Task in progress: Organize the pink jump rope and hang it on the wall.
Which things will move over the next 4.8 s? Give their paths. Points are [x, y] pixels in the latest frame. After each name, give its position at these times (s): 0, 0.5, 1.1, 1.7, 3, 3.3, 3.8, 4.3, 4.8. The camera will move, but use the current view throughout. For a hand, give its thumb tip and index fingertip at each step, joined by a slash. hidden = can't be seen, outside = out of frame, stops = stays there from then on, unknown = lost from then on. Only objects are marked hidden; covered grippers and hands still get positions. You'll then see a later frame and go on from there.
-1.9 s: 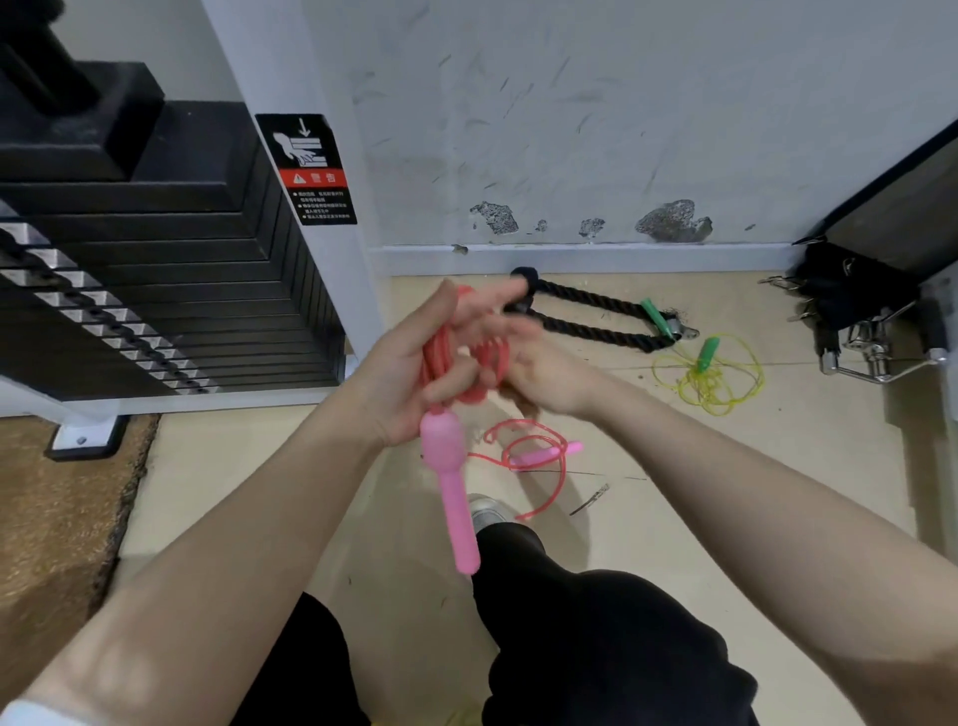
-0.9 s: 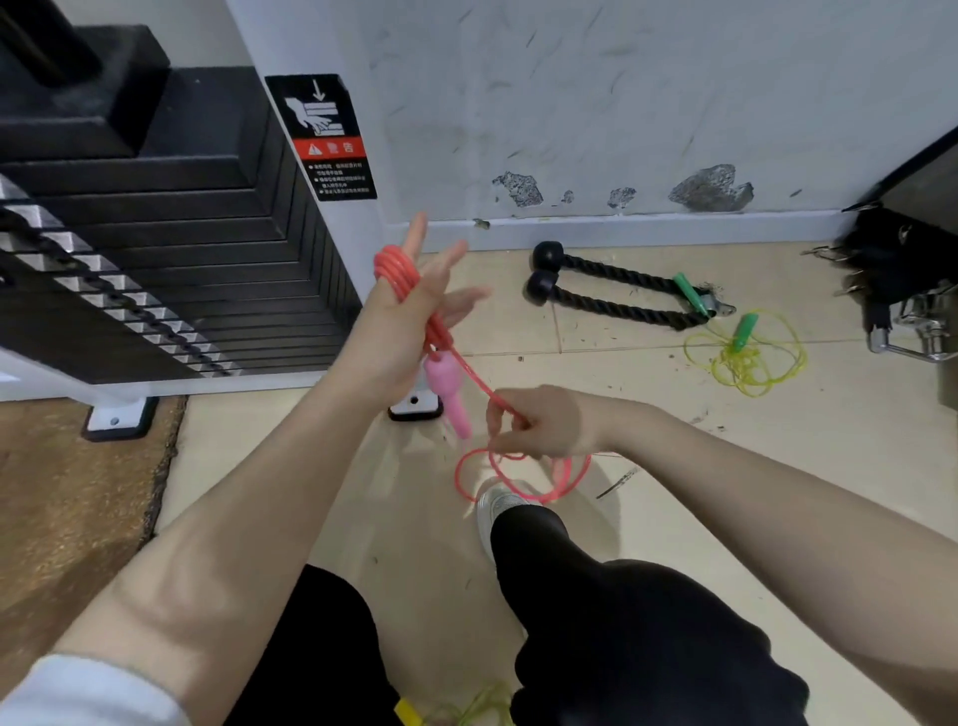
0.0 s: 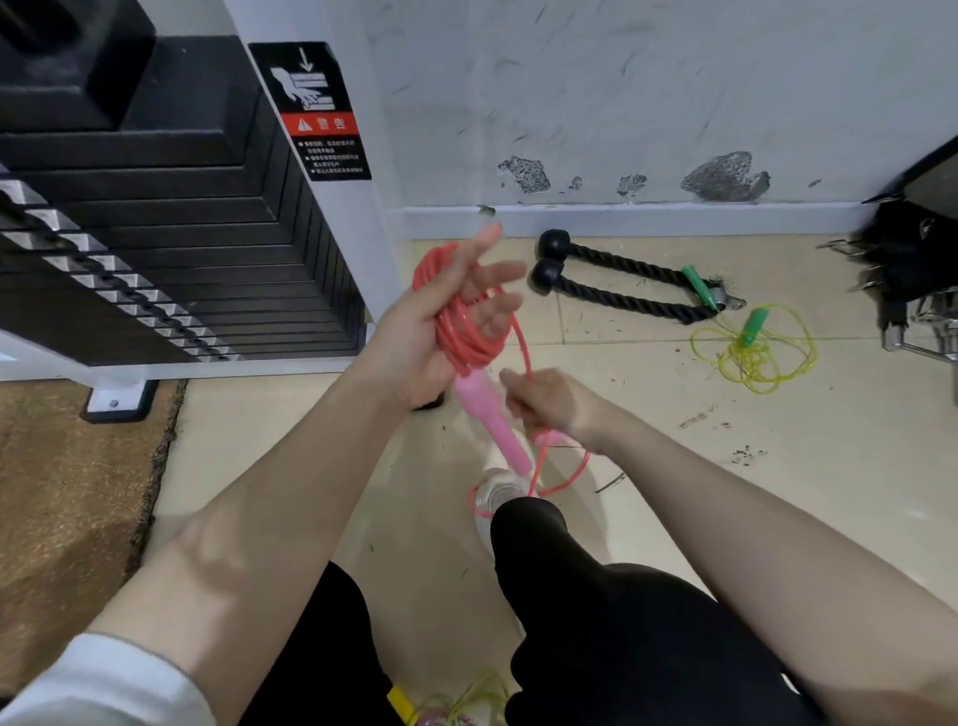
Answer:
pink jump rope: [472, 347] [486, 375] [454, 349] [507, 389] [440, 360] [458, 374] [478, 391] [510, 372] [482, 386]
left hand: [478, 259]/[511, 234] [493, 328]/[499, 357] [457, 264]/[479, 276] [538, 319]/[571, 371] [436, 289]/[453, 299] [494, 364]/[467, 397] [489, 311]/[484, 401] [525, 368]/[530, 353] [474, 381]/[483, 382]
right hand: [497, 382]/[519, 417] [529, 295]/[504, 299] [506, 434]/[487, 425] [518, 300]/[535, 354] [495, 471]/[469, 454] [491, 405]/[474, 405] [474, 391]/[466, 354] [501, 340]/[496, 354] [548, 326]/[545, 346]

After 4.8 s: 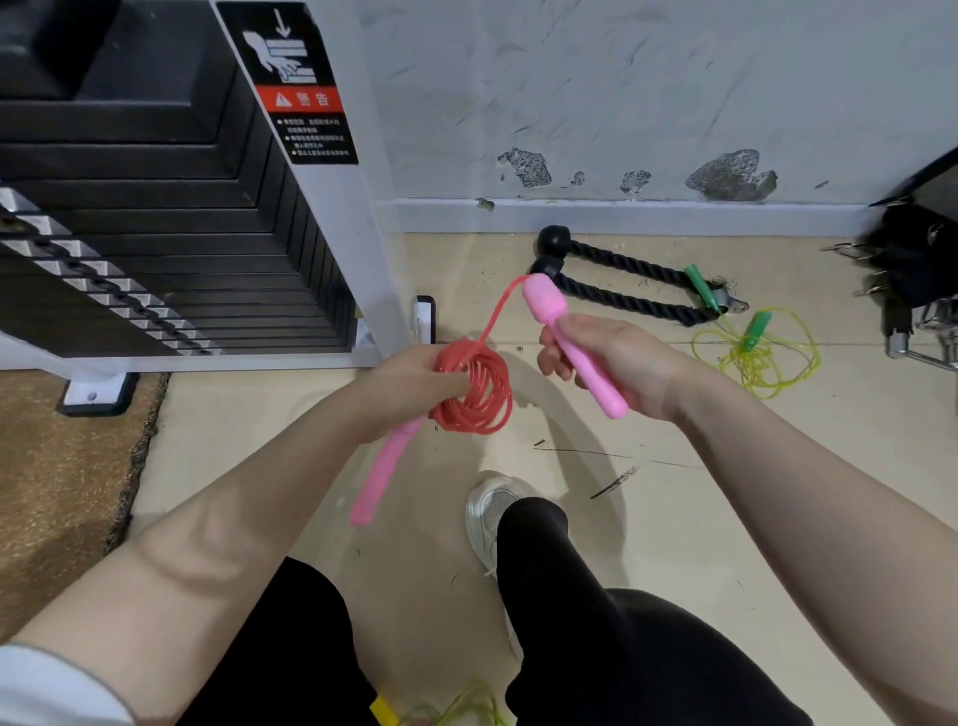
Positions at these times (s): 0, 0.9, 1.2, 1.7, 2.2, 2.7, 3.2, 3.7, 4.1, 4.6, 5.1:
pink jump rope: [474, 389] [490, 372] [529, 336] [718, 159] hidden hidden hidden hidden hidden hidden hidden
left hand: [467, 384]/[476, 386] [479, 372]/[501, 361] [501, 329]/[528, 330] [711, 162]/[706, 172] unknown
right hand: [546, 327]/[543, 349] [497, 375]/[477, 362] [534, 276]/[507, 261] [709, 136]/[728, 74] unknown

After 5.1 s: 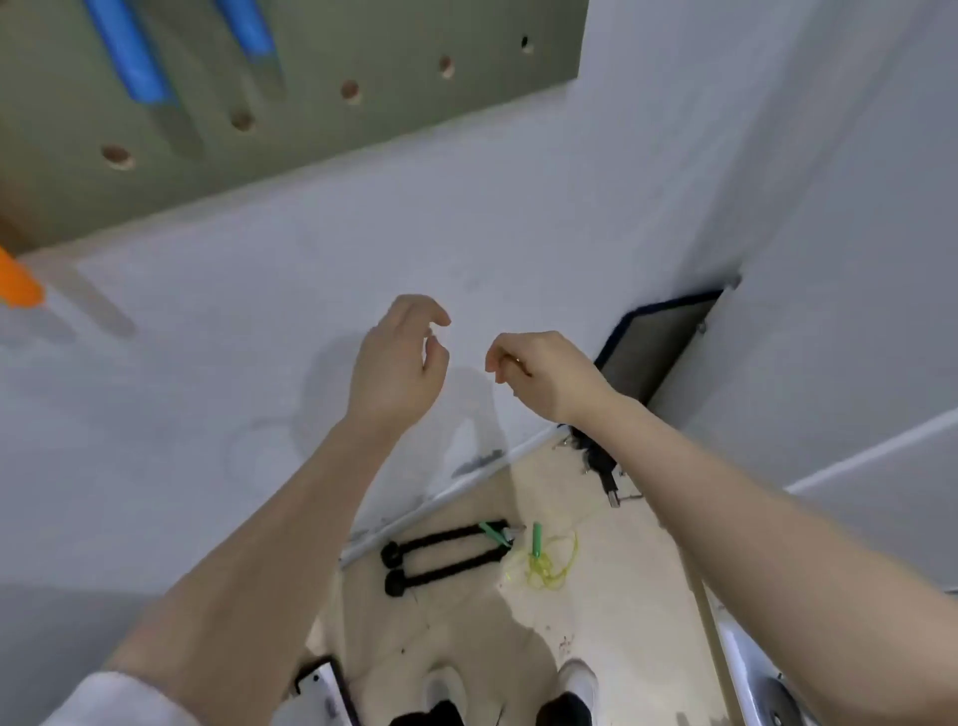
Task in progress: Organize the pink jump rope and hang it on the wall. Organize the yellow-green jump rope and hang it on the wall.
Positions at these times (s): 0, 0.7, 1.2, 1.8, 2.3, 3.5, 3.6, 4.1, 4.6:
yellow jump rope with green handles: [542, 557] [542, 557] [538, 556] [500, 567] [498, 560] [502, 551] stops
left hand: [430, 336]/[445, 321] [483, 526]/[486, 532] [477, 538]/[484, 533] [479, 502]/[482, 507] [441, 511]/[443, 505] [487, 562]/[493, 546] [487, 558]/[492, 540] [499, 555]/[488, 547] [467, 544]/[462, 545]
right hand: [515, 355]/[492, 365] [540, 563]/[538, 563] [516, 570]/[512, 546] [502, 553]/[510, 558] [503, 543]/[497, 548] [524, 544]/[524, 539] [524, 545]/[523, 538] [498, 539]/[496, 550] [558, 530]/[555, 528]

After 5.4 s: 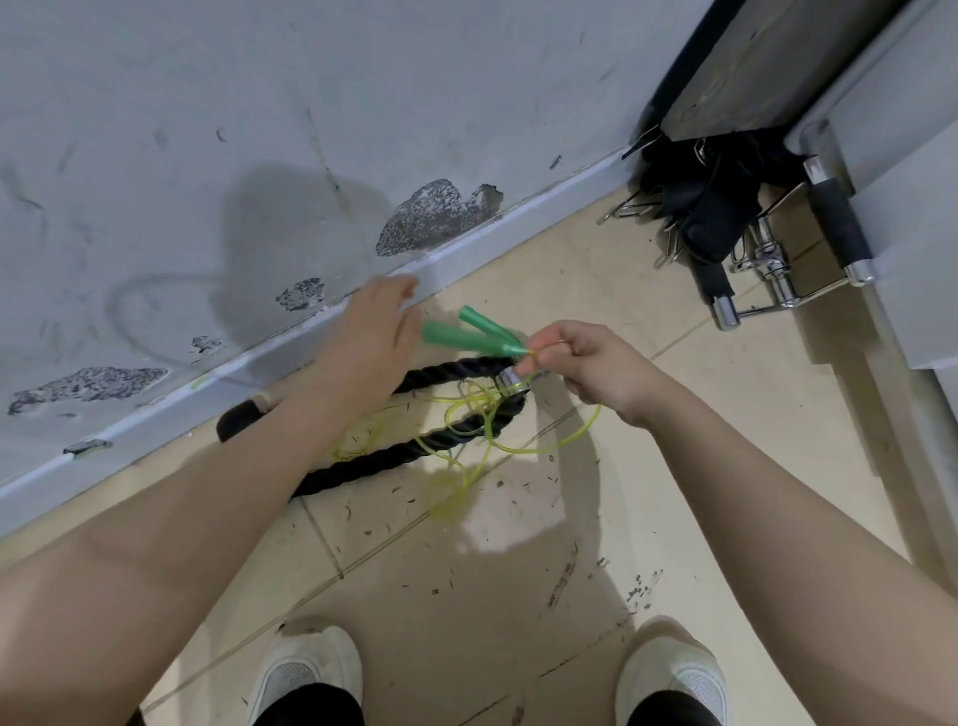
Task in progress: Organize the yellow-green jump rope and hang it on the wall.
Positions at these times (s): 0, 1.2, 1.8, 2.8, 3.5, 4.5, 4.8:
yellow jump rope with green handles: [482, 397] [501, 392] [518, 378] [542, 300] [555, 265] [539, 284] [519, 296]
left hand: [410, 308]/[412, 283] [478, 289]/[517, 373] [479, 300]/[527, 254] [580, 278]/[589, 303] outside [674, 97]/outside [409, 68]/outside
right hand: [540, 363]/[527, 354] [531, 341]/[521, 361] [558, 291]/[545, 350] [573, 158]/[572, 177] [637, 302]/[619, 315] [574, 190]/[570, 252] [574, 353]/[548, 345]

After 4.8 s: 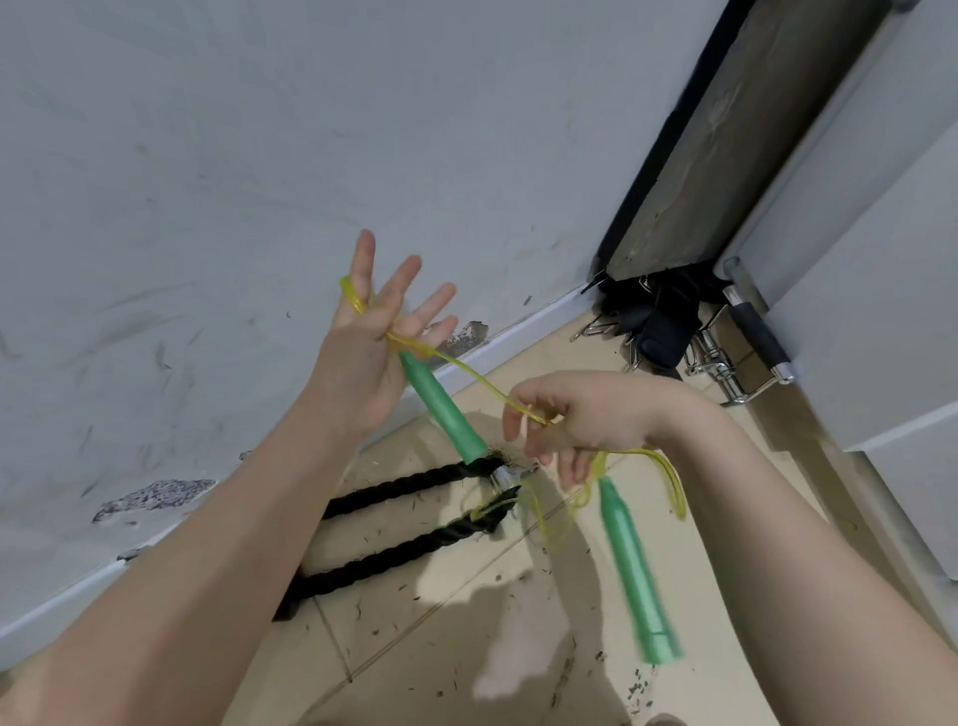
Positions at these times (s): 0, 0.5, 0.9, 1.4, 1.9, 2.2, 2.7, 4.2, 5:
yellow jump rope with green handles: [486, 412] [498, 413] [486, 425] [467, 411] [433, 414] [480, 432] [449, 412] [437, 408] [428, 453]
left hand: [411, 282]/[381, 230] [490, 344]/[511, 369] [535, 376]/[574, 361] [488, 354]/[526, 313] [384, 337]/[359, 301] [489, 360]/[506, 366] [460, 333]/[464, 299] [430, 424]/[436, 381] [448, 361]/[459, 368]
right hand: [530, 450]/[509, 444] [537, 353]/[505, 367] [515, 411]/[507, 413] [474, 383]/[469, 333] [493, 453]/[502, 489] [501, 393]/[517, 407] [483, 465]/[473, 481] [591, 354]/[588, 371] [431, 419]/[427, 436]

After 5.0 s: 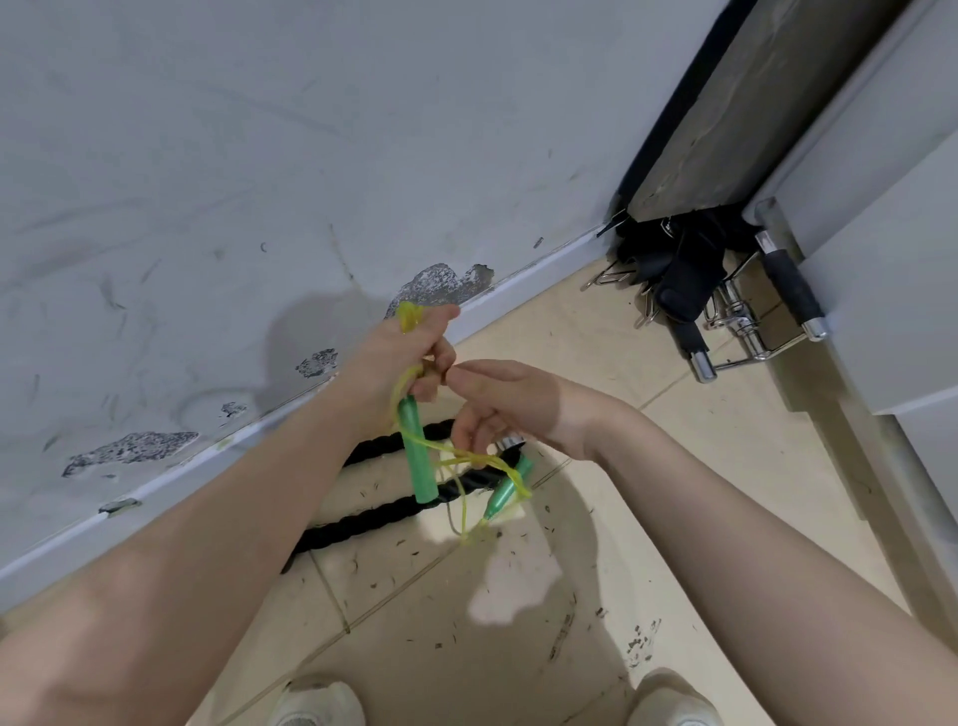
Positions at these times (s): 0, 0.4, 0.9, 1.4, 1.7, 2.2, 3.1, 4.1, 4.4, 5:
yellow jump rope with green handles: [427, 412] [446, 391] [457, 406] [419, 390] [438, 392] [459, 401] [449, 366] [488, 369] [455, 348] [486, 339]
left hand: [450, 308]/[463, 317] [435, 317]/[440, 341] [483, 375]/[520, 399] [408, 318]/[411, 296] [445, 369]/[454, 353] [495, 372]/[549, 385] [459, 276]/[540, 353] [504, 272]/[527, 382] [451, 255]/[443, 327] [458, 288]/[472, 324]
right hand: [431, 374]/[425, 394] [490, 363]/[493, 389] [544, 315]/[537, 334] [474, 432]/[459, 448] [523, 319]/[566, 344] [605, 323]/[617, 361] [525, 301]/[520, 330] [530, 255]/[527, 291] [478, 318]/[465, 325] [506, 323]/[512, 332]

